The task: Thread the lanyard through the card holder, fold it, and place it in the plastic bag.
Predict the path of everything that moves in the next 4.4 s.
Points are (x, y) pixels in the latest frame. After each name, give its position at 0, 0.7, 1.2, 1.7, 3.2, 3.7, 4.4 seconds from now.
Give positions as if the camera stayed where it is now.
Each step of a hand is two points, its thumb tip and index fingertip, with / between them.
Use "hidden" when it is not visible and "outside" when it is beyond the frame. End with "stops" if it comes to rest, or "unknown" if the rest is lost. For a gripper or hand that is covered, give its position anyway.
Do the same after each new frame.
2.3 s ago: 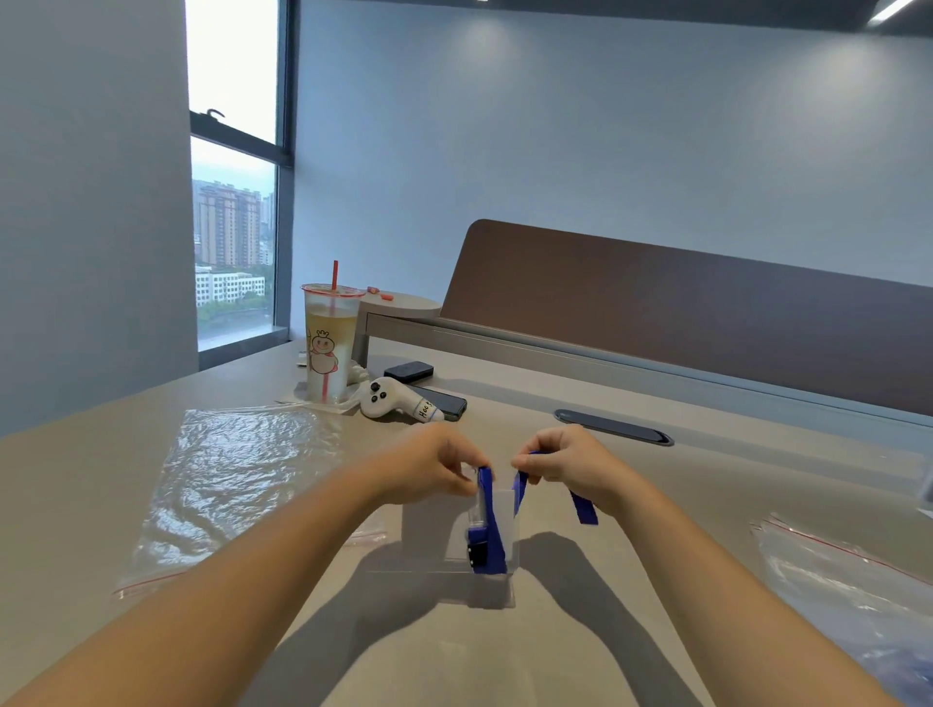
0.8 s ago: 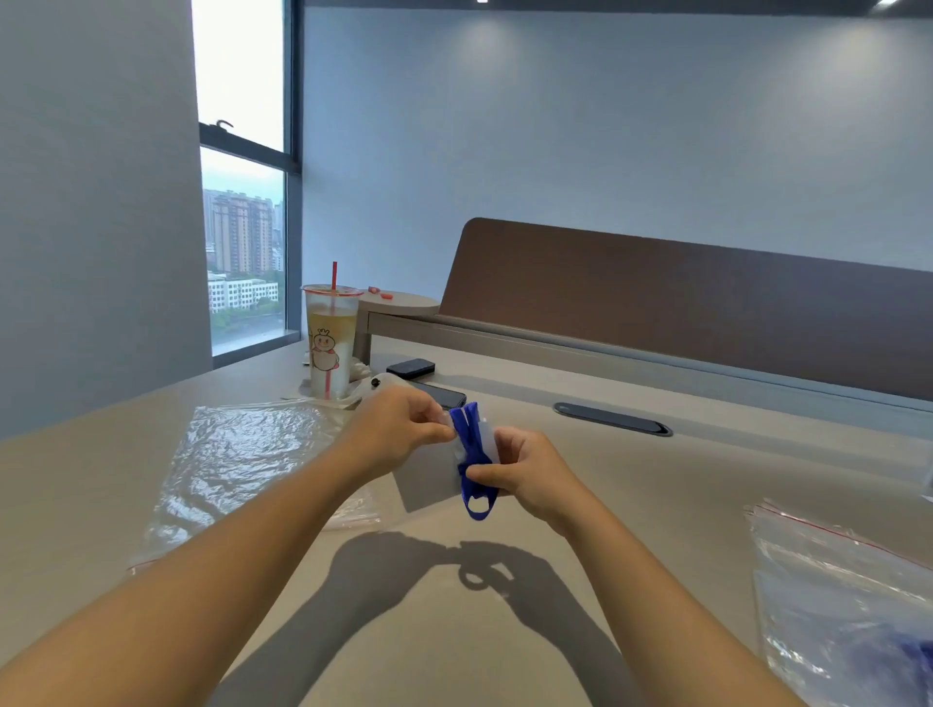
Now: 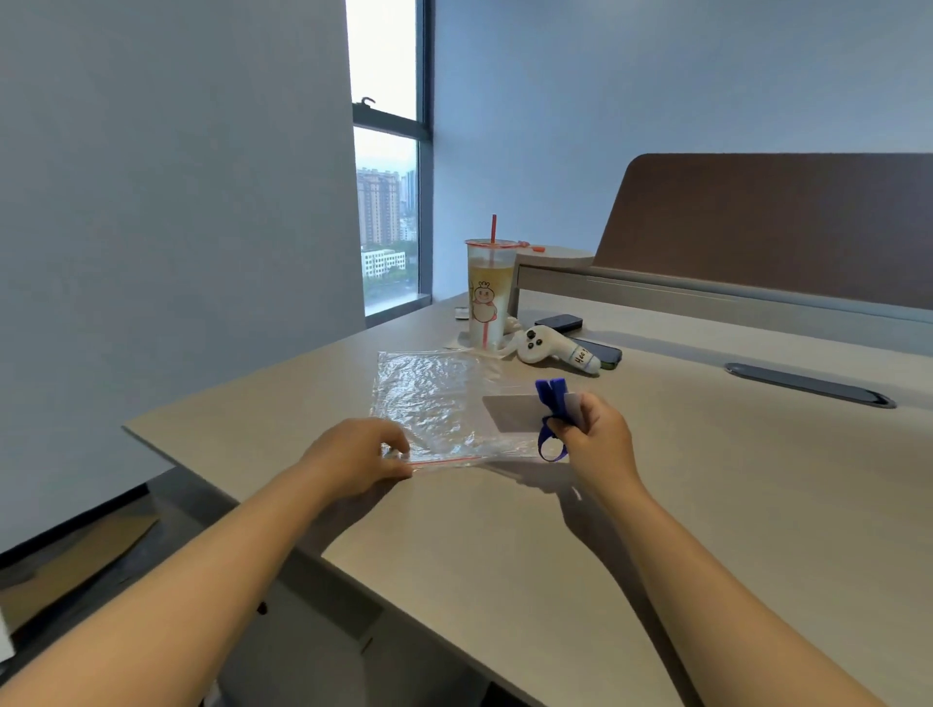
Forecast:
card holder with blue lanyard: (536, 415) (547, 388) (533, 402) (506, 370) (482, 375) (488, 398) (571, 432)
clear zip plastic bag: (442, 411) (441, 409) (448, 400) (466, 389) (448, 329) (472, 338) (527, 345)
left hand: (415, 462)/(410, 447) (405, 446)/(397, 434) (422, 421)/(417, 391) (443, 338)/(442, 330) (411, 223)/(414, 217) (416, 307)/(420, 315) (438, 214)/(441, 229)
right hand: (552, 421)/(549, 412) (558, 399)/(557, 382) (545, 406)/(528, 385) (522, 352)/(508, 317) (556, 285)/(569, 274) (541, 320)/(573, 306) (661, 207)/(655, 244)

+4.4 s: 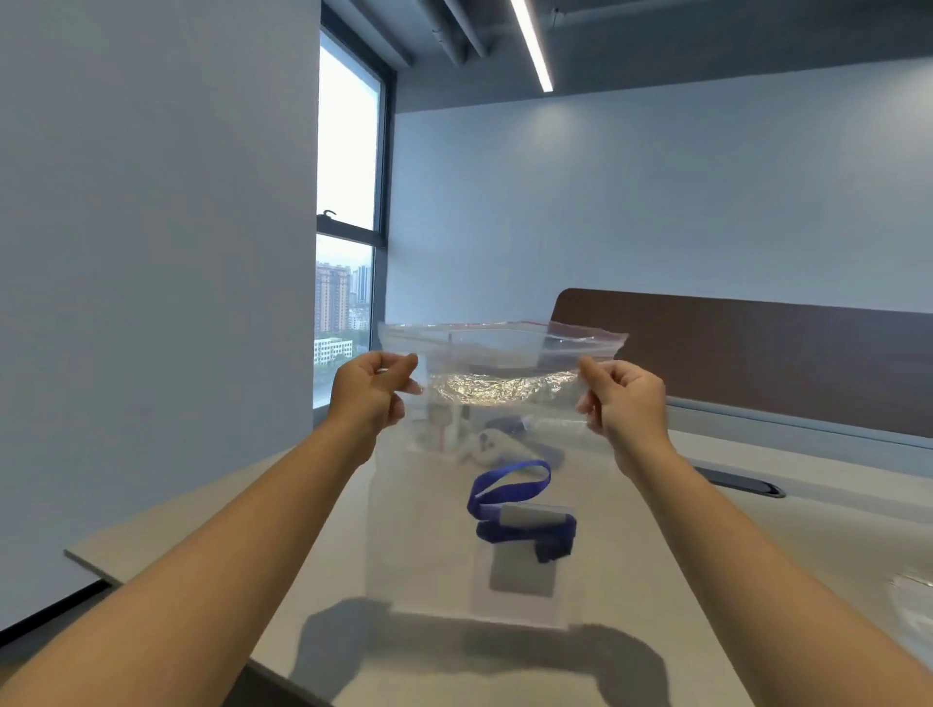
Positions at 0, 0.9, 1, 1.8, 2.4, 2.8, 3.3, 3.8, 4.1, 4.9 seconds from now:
card holder with blue lanyard: (525, 536) outside outside outside outside outside outside outside outside outside
clear zip plastic bag: (488, 466) outside outside outside outside outside outside outside outside outside
stack of clear bags containing badges: (915, 609) (915, 609) (915, 609) (915, 609) (915, 609) outside outside outside outside outside
left hand: (413, 354)/(416, 367) (816, 392)/(823, 373) (910, 402)/(912, 375) outside outside/(912, 568) outside/(859, 581) outside outside outside outside
right hand: (580, 355)/(578, 383) outside outside outside outside outside outside outside outside outside

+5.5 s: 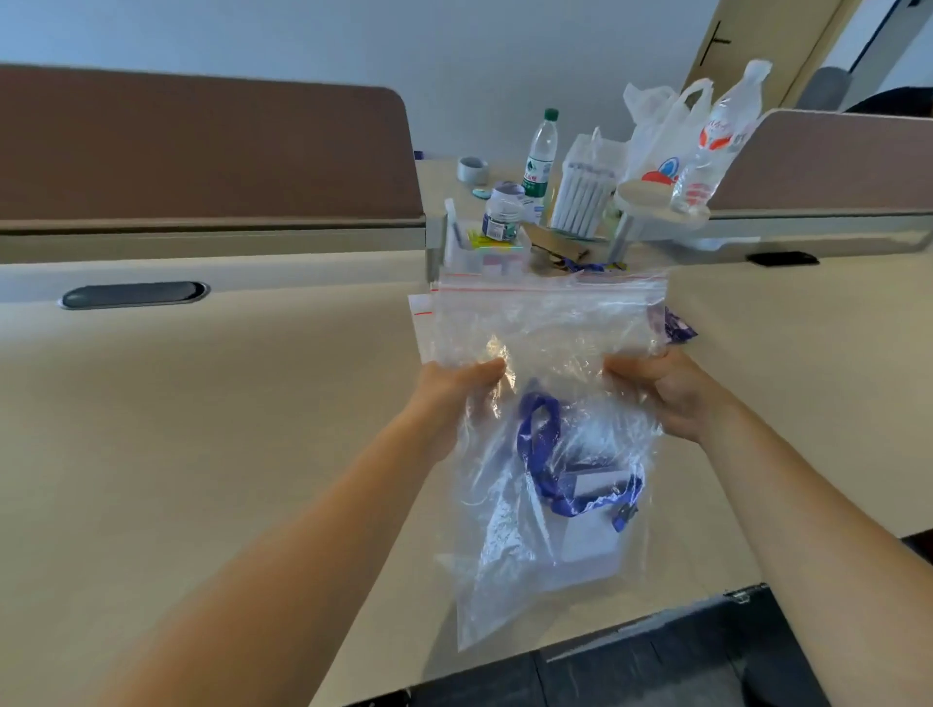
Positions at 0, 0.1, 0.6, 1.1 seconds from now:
card holder with blue lanyard: (586, 503) (583, 486) (538, 389) (515, 377)
clear zip plastic bag: (551, 445) (548, 435) (498, 369) (479, 372)
stack of clear bags containing badges: (539, 456) (538, 440) (493, 364) (478, 370)
left hand: (506, 366)/(499, 378) (508, 362)/(506, 376) (455, 309)/(453, 318) (448, 320)/(400, 295)
right hand: (600, 365)/(603, 371) (594, 362)/(590, 362) (512, 306)/(519, 301) (488, 315)/(512, 293)

